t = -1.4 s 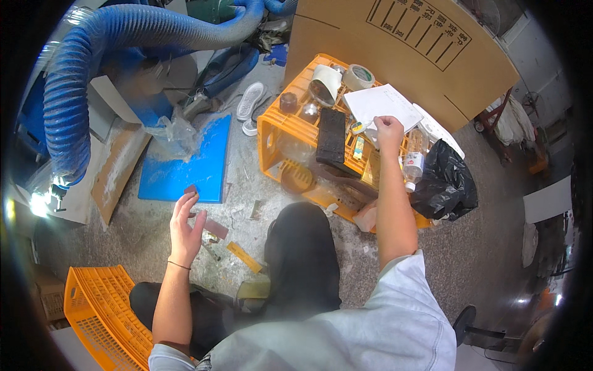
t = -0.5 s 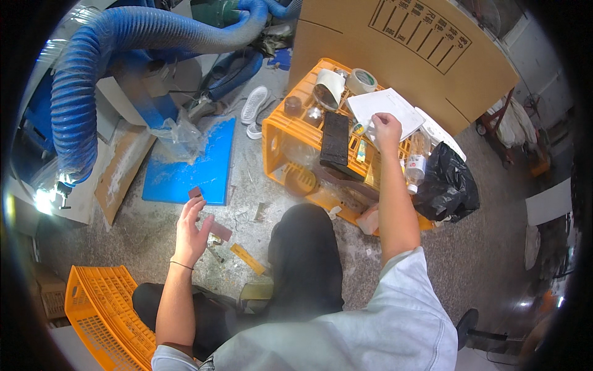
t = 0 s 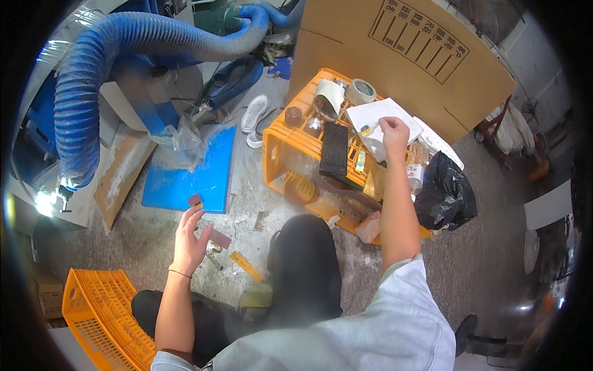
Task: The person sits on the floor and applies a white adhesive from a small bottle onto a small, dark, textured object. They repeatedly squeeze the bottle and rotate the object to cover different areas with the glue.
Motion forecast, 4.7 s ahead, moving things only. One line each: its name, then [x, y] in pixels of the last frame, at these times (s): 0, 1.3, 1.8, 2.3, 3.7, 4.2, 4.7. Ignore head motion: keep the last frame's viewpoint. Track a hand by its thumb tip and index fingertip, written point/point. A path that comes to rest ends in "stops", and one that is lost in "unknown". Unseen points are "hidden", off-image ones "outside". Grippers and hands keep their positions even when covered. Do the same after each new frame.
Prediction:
long yellow sandpaper strip: [246, 266] [246, 266] [246, 266] [246, 266] [266, 225] [305, 233] [332, 223]
small maroon sandpaper piece: [195, 200] [195, 200] [195, 200] [195, 200] [199, 218] [216, 236] [220, 221]
rectangular maroon sandpaper piece: [220, 238] [220, 238] [220, 238] [220, 238] [220, 238] [224, 235] [228, 228]
left hand: [208, 227]/[203, 211] [196, 235]/[194, 218] [160, 268]/[154, 243] [127, 353]/[119, 353] [197, 223]/[197, 222] [215, 238]/[215, 239] [218, 228]/[217, 230]
right hand: [380, 118]/[381, 119] [353, 190]/[353, 197] [337, 231]/[338, 216] [221, 269]/[212, 258] [283, 215]/[282, 212] [323, 239]/[326, 236] [345, 240]/[347, 240]

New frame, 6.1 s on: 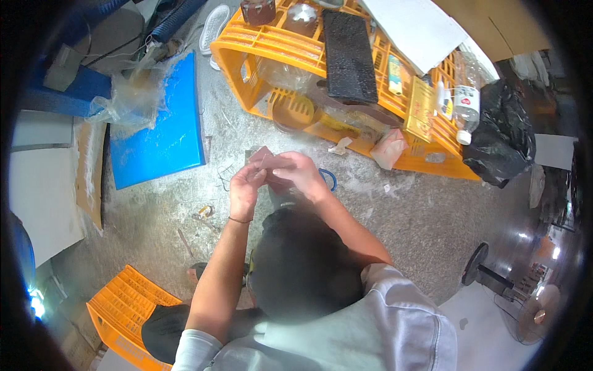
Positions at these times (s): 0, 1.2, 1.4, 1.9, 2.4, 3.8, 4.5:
small maroon sandpaper piece: [260, 158] [351, 134] stops
rectangular maroon sandpaper piece: [277, 162] [366, 128] stops
crumpled white tissue: [340, 146] [340, 146] [331, 149] [345, 181] [373, 192] [236, 209] [223, 218]
scissors with red and blue handles: [327, 178] [327, 178] [327, 178] [327, 178] [327, 178] [316, 174] [341, 157]
short yellow sandpaper piece: hidden [310, 178] [310, 178] [310, 178] [310, 178] [310, 178] [323, 157]
left hand: [261, 171]/[261, 164] [205, 238]/[205, 236] [206, 243]/[205, 242] [207, 238]/[206, 236] [207, 243]/[205, 242] [232, 218]/[228, 210] [222, 227]/[219, 221]
right hand: [276, 173]/[276, 157] [342, 158]/[347, 151] [332, 157]/[335, 148] [346, 183]/[351, 181] [373, 194]/[377, 191] [317, 185]/[326, 178] [336, 156]/[343, 158]

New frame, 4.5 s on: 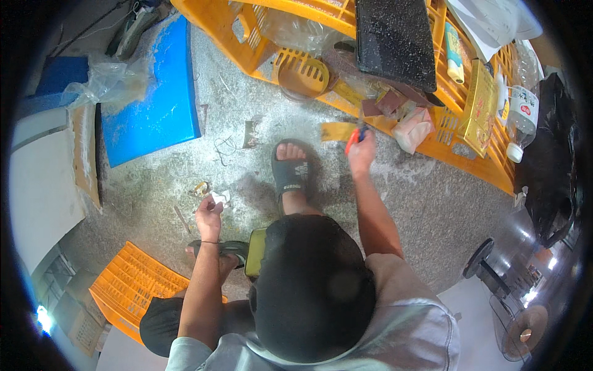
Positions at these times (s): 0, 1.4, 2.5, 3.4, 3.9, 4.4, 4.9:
crumpled white tissue: [220, 198] [196, 202] [194, 211] [191, 227] [209, 222] [222, 198] [222, 198]
scissors with red and blue handles: [358, 132] hidden outside [482, 5] stops
short yellow sandpaper piece: [337, 132] hidden [359, 98] stops
left hand: [220, 204]/[217, 197] [194, 201]/[191, 195] [197, 210]/[192, 203] [197, 215]/[196, 212] [215, 214]/[212, 207] [191, 206]/[183, 198] [114, 303]/[106, 305]

